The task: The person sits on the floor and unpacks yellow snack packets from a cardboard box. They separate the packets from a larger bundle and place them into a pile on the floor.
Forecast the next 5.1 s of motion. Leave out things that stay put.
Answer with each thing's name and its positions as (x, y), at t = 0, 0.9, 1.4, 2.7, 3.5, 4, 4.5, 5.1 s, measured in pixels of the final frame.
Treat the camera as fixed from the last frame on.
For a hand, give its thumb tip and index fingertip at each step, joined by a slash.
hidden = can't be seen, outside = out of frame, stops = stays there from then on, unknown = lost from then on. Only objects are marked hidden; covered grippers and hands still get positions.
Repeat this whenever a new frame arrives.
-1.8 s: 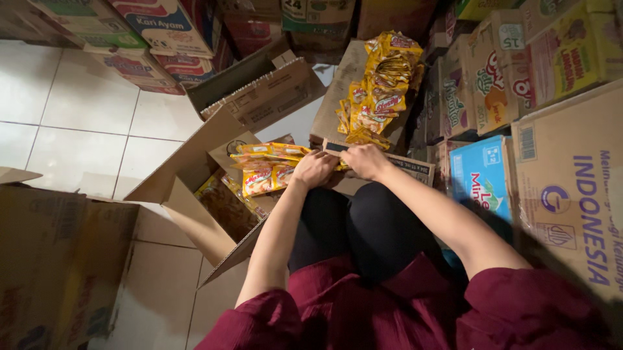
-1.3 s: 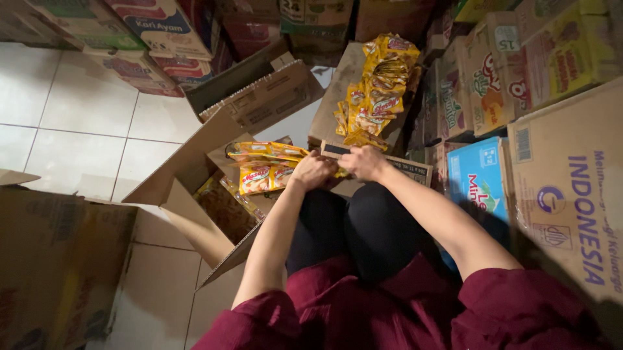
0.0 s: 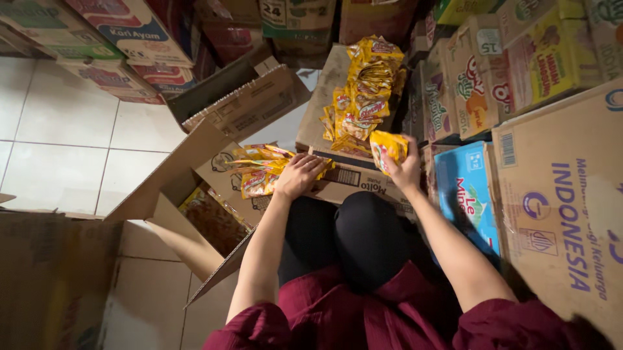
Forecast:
bundle of yellow Masako sachet strips: (267, 170) (266, 170) (267, 169) (310, 163) (297, 169) (294, 173) (293, 172) (292, 164)
small stack of yellow sachets: (387, 151) (355, 124) stops
left hand: (320, 178)/(327, 160) (321, 185)/(326, 161) (318, 175)/(326, 161) (329, 181)/(333, 141) (332, 185)/(335, 158) (339, 171)/(340, 161) (339, 171)/(338, 169) (340, 180)/(341, 174)
right hand: (382, 152)/(397, 133) (348, 123)/(359, 107) (350, 132)/(349, 107) (364, 178)/(361, 155) (351, 163)/(348, 149) (355, 161)/(345, 154) (352, 175)/(341, 164) (358, 173)/(345, 167)

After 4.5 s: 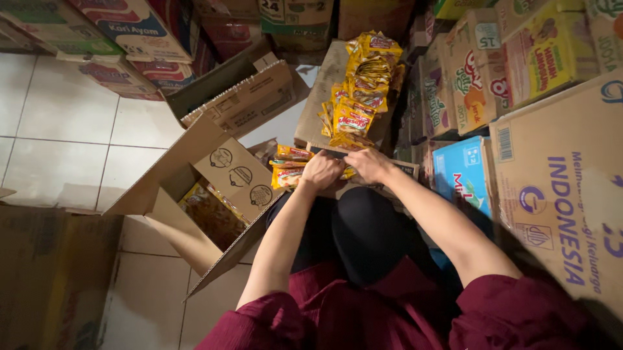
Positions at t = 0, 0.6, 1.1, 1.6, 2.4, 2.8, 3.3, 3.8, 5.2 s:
bundle of yellow Masako sachet strips: (294, 168) (293, 160) (289, 165) (280, 168) (279, 169) (286, 166) (293, 162) (328, 159) (330, 173)
small stack of yellow sachets: hidden (355, 173) (358, 161) (373, 150) (364, 102) (360, 106) stops
left hand: (340, 167)/(339, 165) (341, 176)/(342, 170) (339, 168)/(339, 153) (323, 157)/(327, 143) (324, 159)/(328, 146) (335, 166)/(339, 155) (340, 185)/(333, 144) (319, 172)/(314, 145) (327, 174)/(324, 170)
right hand: (353, 171)/(343, 160) (359, 169)/(346, 163) (359, 169)/(352, 148) (365, 158)/(371, 131) (354, 137)/(354, 87) (335, 173)/(324, 133) (347, 170)/(329, 154) (348, 174)/(331, 142) (336, 162)/(335, 163)

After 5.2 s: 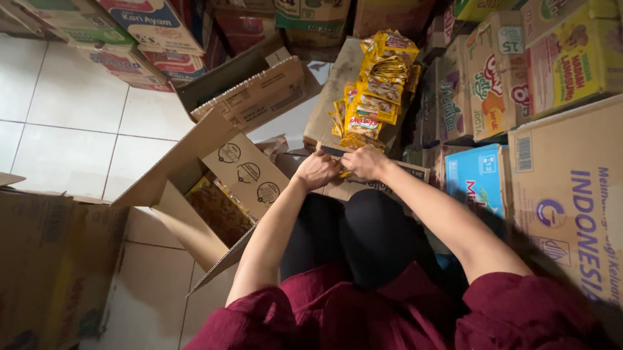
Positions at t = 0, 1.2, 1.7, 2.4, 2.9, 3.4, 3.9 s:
bundle of yellow Masako sachet strips: (341, 171) (347, 158) (345, 168) (342, 169) (325, 164) (317, 143) (327, 158)
small stack of yellow sachets: hidden hidden hidden hidden (358, 160) (366, 157) (423, 81)
left hand: (337, 172)/(334, 168) (337, 151)/(334, 151) (338, 166)/(334, 167) (342, 176)/(333, 169) (326, 166)/(328, 157) (323, 144)/(317, 138) (317, 141)/(318, 142)
right hand: (347, 160)/(346, 162) (348, 158)/(348, 149) (350, 173)/(340, 160) (342, 163)/(329, 158) (350, 168)/(349, 145) (357, 169)/(368, 144) (427, 75)/(440, 59)

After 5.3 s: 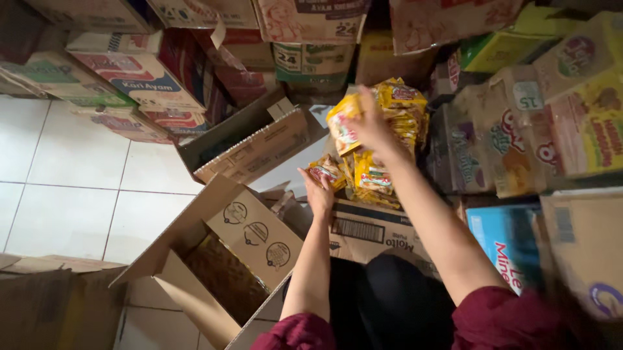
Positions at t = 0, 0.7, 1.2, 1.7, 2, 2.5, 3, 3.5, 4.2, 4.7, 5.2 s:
small stack of yellow sachets: (347, 123) (331, 151) (336, 164) (335, 158) stops
large folded sheet of yellow Masako sachets: (226, 276) (226, 276) (226, 276) (226, 276) (226, 276) (226, 276) (226, 276) (226, 276) (226, 276) (226, 276) (242, 255)
open brown cardboard box: (216, 262) (216, 262) (216, 262) (216, 262) (216, 262) (216, 262) (216, 262) (216, 262) (216, 262) (230, 255) (218, 264)
left hand: (325, 171)/(293, 163) (323, 175)/(303, 164) (310, 164)/(308, 155) (324, 155)/(320, 148) (318, 173)/(320, 169) (259, 222)/(257, 218) (273, 249)/(268, 241) (260, 233)/(239, 244) (223, 243)/(227, 248) (224, 233)/(221, 238) (295, 258)/(273, 238)
right hand: (335, 111)/(354, 71) (315, 168)/(308, 142) (335, 196)/(313, 164) (328, 186)/(313, 162) (327, 188)/(318, 183) (305, 204)/(296, 193) (247, 266)/(235, 253) (220, 263)/(227, 266) (230, 260)/(249, 253) (295, 191)/(311, 168) (277, 209)/(284, 207)

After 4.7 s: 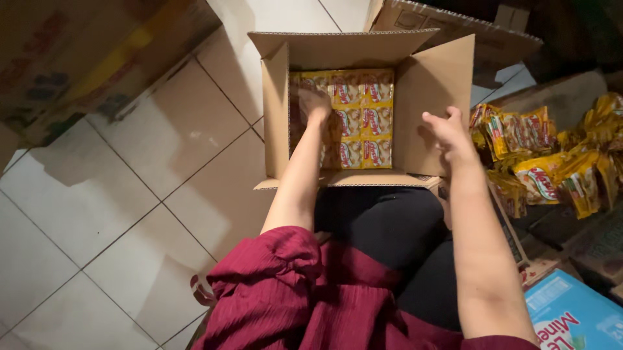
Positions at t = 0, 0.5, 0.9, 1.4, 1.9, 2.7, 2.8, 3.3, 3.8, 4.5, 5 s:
large folded sheet of yellow Masako sachets: (341, 119) (339, 118) (339, 119) (339, 118) (341, 116) (490, 127) (527, 150) outside outside outside outside
left hand: (321, 79)/(311, 80) (348, 157)/(343, 124) (345, 160)/(340, 128) (353, 160)/(342, 126) (351, 148)/(345, 122) (400, 108)/(393, 116) (426, 109)/(417, 109) (517, 155)/(507, 158) (517, 118)/(547, 134) (458, 131)/(517, 149) (450, 137)/(515, 153)
right hand: (421, 111)/(448, 103) (384, 108)/(384, 111) (363, 121)/(363, 113) (364, 123)/(368, 110) (356, 122)/(368, 122) (487, 147)/(507, 151) (527, 173)/(551, 158) (575, 262)/(572, 255) (495, 319)/(502, 316) (343, 254)/(394, 213) (343, 225)/(385, 192)

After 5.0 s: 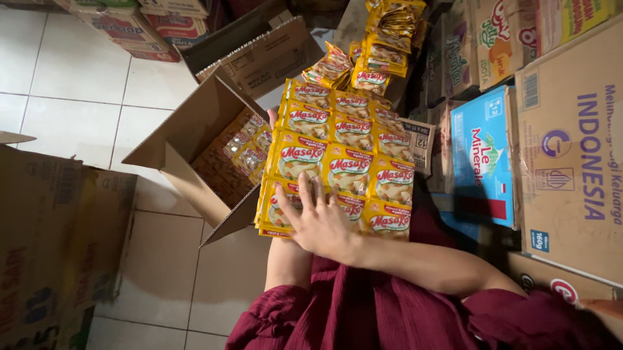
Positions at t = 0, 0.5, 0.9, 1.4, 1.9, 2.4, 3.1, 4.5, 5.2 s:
large folded sheet of yellow Masako sachets: (339, 163) (338, 169) (364, 154) (379, 149) (400, 158) (421, 125) (367, 98) (413, 84) (380, 198)
left hand: (263, 122)/(306, 96) (261, 114)/(309, 85) (290, 117)/(307, 102) (318, 156)/(340, 140) (454, 207)/(441, 112) (376, 168)/(406, 144) (383, 96)/(397, 89) (408, 65)/(417, 50) (350, 210)/(364, 204)
right hand: (283, 232)/(281, 186) (322, 160)/(310, 140) (469, 132)/(476, 105) (469, 134)/(466, 112) (459, 129)/(489, 96) (540, 65)/outside (450, 60)/(454, 29) unknown

